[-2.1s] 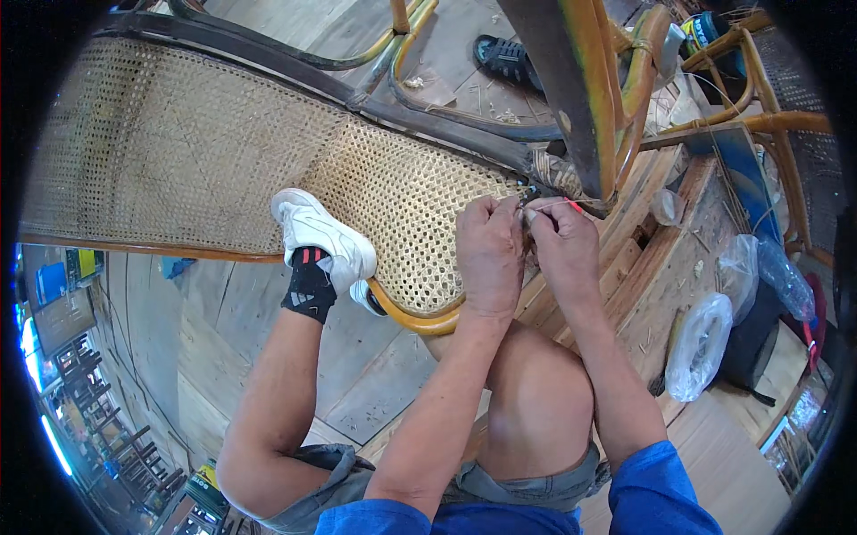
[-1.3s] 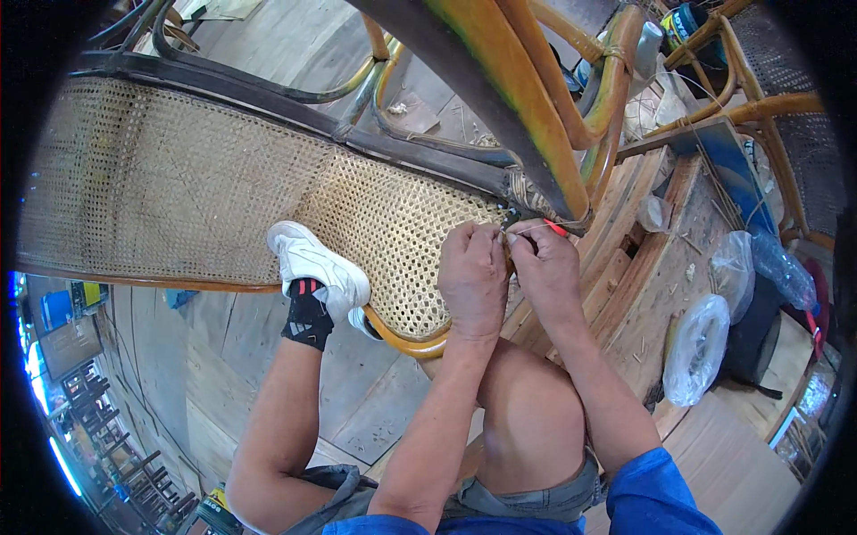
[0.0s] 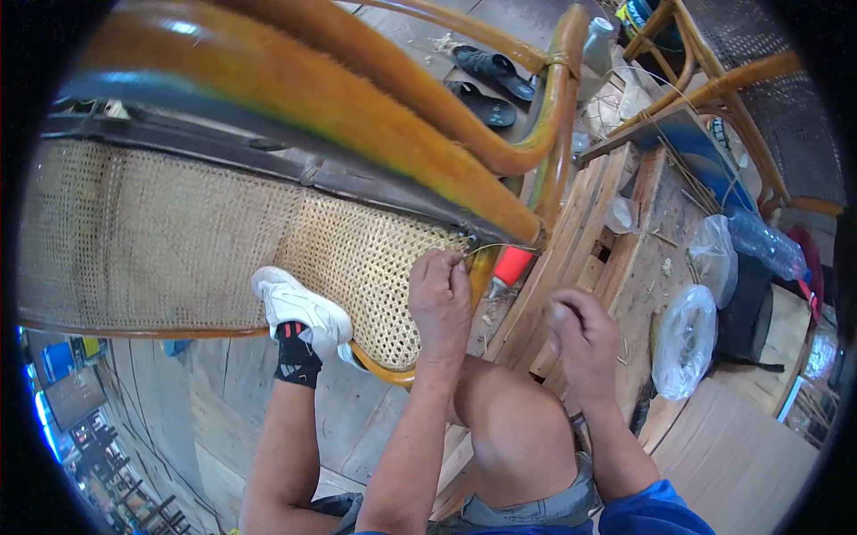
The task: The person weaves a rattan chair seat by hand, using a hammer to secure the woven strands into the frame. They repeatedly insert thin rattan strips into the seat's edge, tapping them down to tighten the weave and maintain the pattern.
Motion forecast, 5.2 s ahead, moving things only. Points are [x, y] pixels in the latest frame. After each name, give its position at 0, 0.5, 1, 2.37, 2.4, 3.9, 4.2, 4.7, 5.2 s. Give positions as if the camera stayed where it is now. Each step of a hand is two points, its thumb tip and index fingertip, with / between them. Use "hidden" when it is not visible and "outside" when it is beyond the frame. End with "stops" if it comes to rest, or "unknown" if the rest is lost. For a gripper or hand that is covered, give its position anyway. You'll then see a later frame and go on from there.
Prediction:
hammer with dark handle: hidden [586, 442] [586, 442] [606, 415] [602, 416] [568, 335] [565, 317] [544, 301] [615, 385]
thin rattan strip: [490, 245] [484, 239] [486, 240] [462, 249] [460, 250] hidden [434, 211] [423, 209] [464, 217]
left hand: [458, 267]/[457, 259] [456, 259]/[457, 251] [458, 257]/[455, 253] [476, 252]/[472, 247] [477, 252]/[472, 247] [496, 237]/[487, 214] [475, 222]/[472, 213] [475, 221]/[475, 213] [441, 277]/[432, 257]
right hand: [557, 312]/[551, 301] [621, 341]/[619, 337] [634, 351]/[647, 331] [620, 406]/[614, 394] [614, 406]/[608, 393] [576, 339]/[580, 331] [567, 321]/[575, 311] [545, 307]/[559, 302] [607, 389]/[613, 390]

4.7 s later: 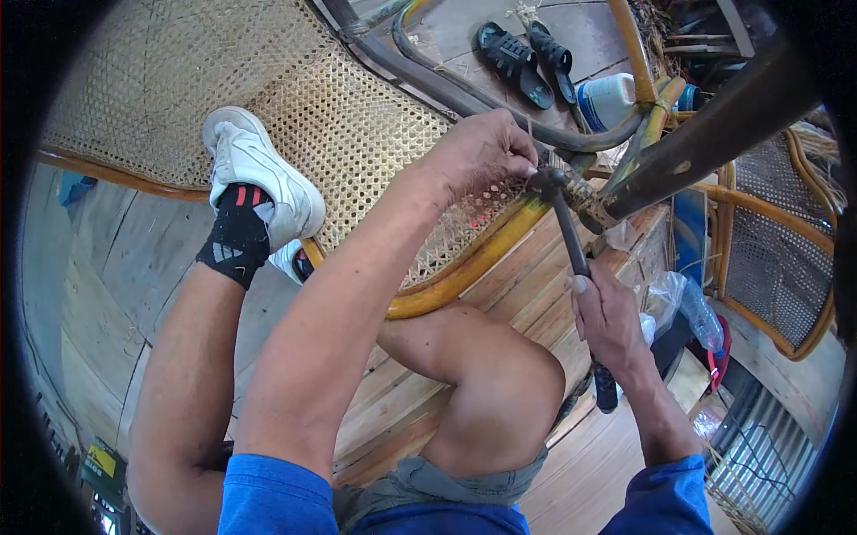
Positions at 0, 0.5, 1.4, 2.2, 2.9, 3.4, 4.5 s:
hammer with dark handle: [581, 274] [565, 373] [516, 428] hidden hidden hidden hidden
thin rattan strip: [530, 134] [573, 170] stops
left hand: [528, 173]/[528, 165] [474, 207]/[466, 183] [411, 339]/[406, 306] [539, 340]/[538, 340] [548, 333]/[545, 330] [497, 188]/[485, 187] [497, 178]/[487, 182]
right hand: [575, 279]/[576, 280] [561, 374]/[557, 377] [586, 320]/[589, 318] [543, 361]/[541, 352] [550, 332]/[545, 326] [572, 332]/[565, 321] [571, 336]/[561, 326]

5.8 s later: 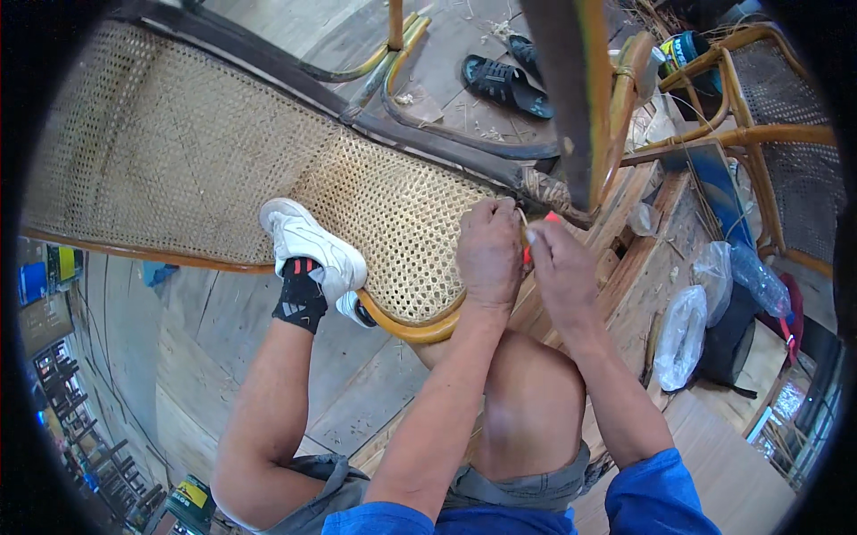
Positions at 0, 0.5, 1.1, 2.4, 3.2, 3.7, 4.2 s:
hammer with dark handle: hidden hidden hidden [616, 426] [559, 277] [552, 272] [550, 269]
thin rattan strip: [522, 218] [528, 223] [534, 218] [536, 194] stops
left hand: [512, 216]/[509, 202] [497, 218]/[493, 206] [495, 219]/[495, 214] [478, 230]/[475, 209] [480, 237]/[477, 220] stops
right hand: [532, 234]/[531, 228] [515, 258]/[514, 247] [517, 251]/[515, 242] [621, 405]/[610, 403] [575, 272]/[589, 276] [570, 267]/[583, 270] [569, 272]/[578, 266]

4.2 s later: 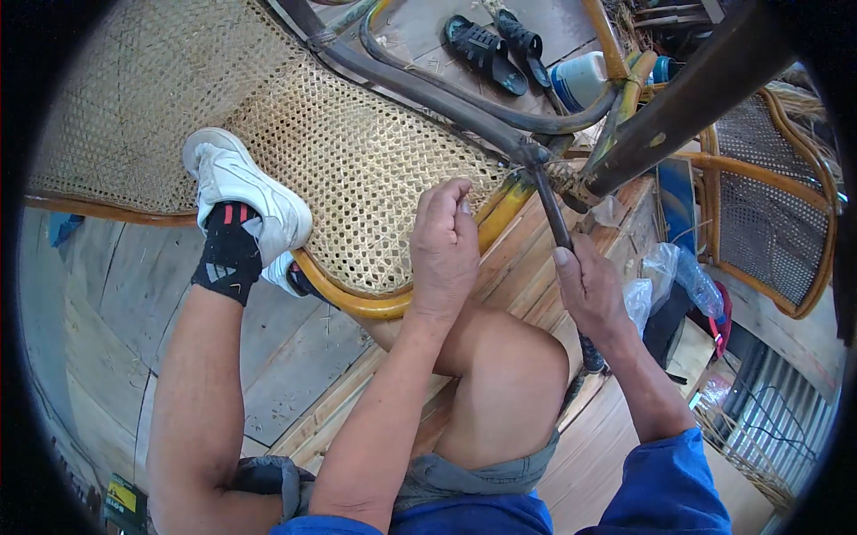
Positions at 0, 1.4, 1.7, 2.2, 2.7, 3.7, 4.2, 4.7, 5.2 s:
hammer with dark handle: [564, 247] [542, 427] [542, 427] [542, 427] hidden hidden hidden hidden hidden
left hand: [463, 203]/[465, 184] [392, 306]/[397, 303] [368, 329]/[372, 324] [404, 333]/[403, 319] [554, 373]/[560, 365] [478, 372]/[476, 370] [478, 338]/[478, 325] [489, 183]/[481, 182] [488, 172]/[480, 171]
right hand: [558, 252]/[561, 247] [614, 338]/[613, 332] [593, 324]/[596, 319] [594, 309]/[599, 303] [562, 352]/[556, 352] [494, 386]/[481, 354] [495, 337]/[483, 336] [574, 329]/[567, 314] [573, 333]/[564, 318]

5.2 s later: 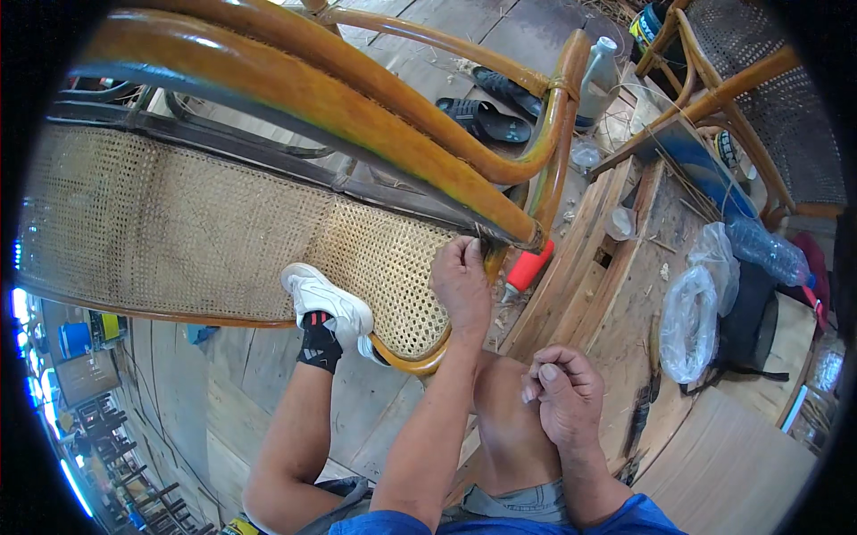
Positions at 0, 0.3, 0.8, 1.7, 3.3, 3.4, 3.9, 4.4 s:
thin rattan strip: [478, 230] [478, 230] [478, 230] [487, 249] [491, 260] stops
left hand: [476, 243]/[473, 244] [476, 243]/[473, 243] [469, 267]/[466, 256] [489, 254]/[479, 233] [476, 248]/[476, 234] stops
right hand: [549, 368]/[540, 355] [549, 368]/[539, 356] [511, 283]/[507, 250] [510, 259]/[509, 254] [500, 280]/[505, 279] [499, 282]/[504, 281] [505, 281]/[506, 274] [507, 283]/[505, 276]

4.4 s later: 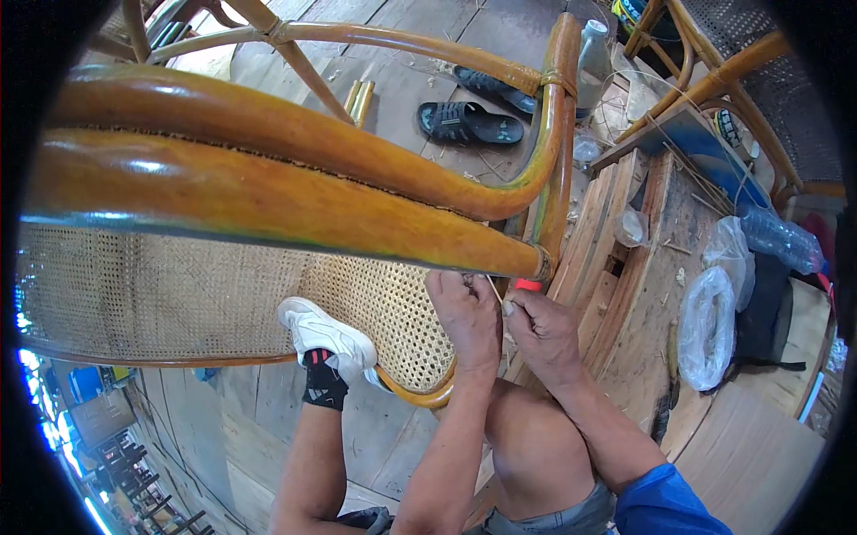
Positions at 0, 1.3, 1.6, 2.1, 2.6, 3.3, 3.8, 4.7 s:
thin rattan strip: [495, 290] [489, 294] [488, 299] [485, 299] [484, 302] [484, 305] hidden hidden
left hand: [473, 273]/[472, 260] [482, 260]/[478, 251] [472, 261]/[470, 258] [470, 276]/[472, 266] [468, 282]/[472, 267] [474, 277]/[474, 270] [470, 265]/[468, 262] [488, 248]/[488, 228]
right hand: [513, 309]/[509, 302] [504, 309]/[509, 310] [504, 318]/[507, 313] [498, 320]/[505, 318] [498, 319]/[504, 318] [499, 319]/[499, 310] [617, 357]/[614, 352] [645, 437]/[636, 441]

